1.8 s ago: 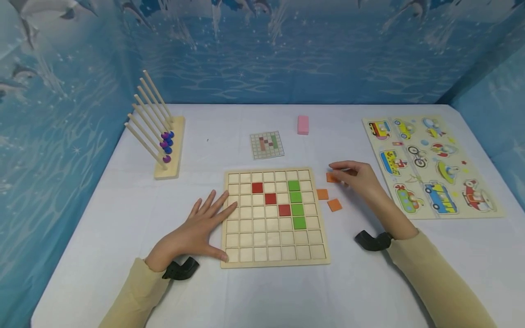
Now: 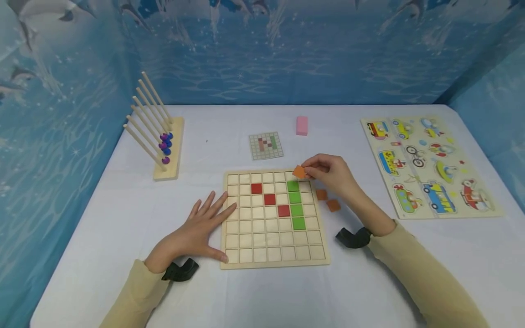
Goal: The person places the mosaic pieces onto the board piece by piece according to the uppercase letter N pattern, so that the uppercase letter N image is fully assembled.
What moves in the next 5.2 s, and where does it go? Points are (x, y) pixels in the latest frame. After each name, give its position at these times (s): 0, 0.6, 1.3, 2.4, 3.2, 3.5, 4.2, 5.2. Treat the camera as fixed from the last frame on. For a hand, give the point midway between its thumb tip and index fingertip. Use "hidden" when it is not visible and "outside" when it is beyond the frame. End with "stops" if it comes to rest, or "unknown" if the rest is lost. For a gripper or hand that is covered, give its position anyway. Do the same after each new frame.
orange square mosaic tile: (299, 172) (258, 193) (257, 199) stops
orange square mosaic tile: (322, 195) (322, 195) (322, 195) (322, 195) (325, 190) (305, 181) (260, 205) (259, 212)
right hand: (312, 169) (268, 190) (268, 195) (331, 191) (335, 187) (318, 179) (271, 201) (274, 202)

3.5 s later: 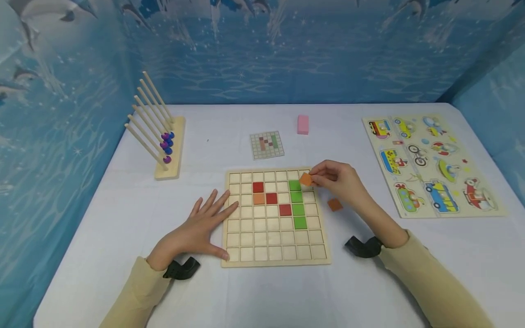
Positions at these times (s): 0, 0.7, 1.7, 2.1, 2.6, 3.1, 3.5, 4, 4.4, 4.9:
orange square mosaic tile: (306, 180) (261, 204) (259, 211) stops
orange square mosaic tile: (335, 204) (335, 204) (335, 204) (335, 204) (335, 204) (336, 204) (336, 204) (288, 208) (261, 217) (261, 224)
right hand: (319, 178) (272, 200) (275, 202) (325, 190) (340, 203) (343, 204) (345, 203) (304, 204) (273, 213) (270, 221)

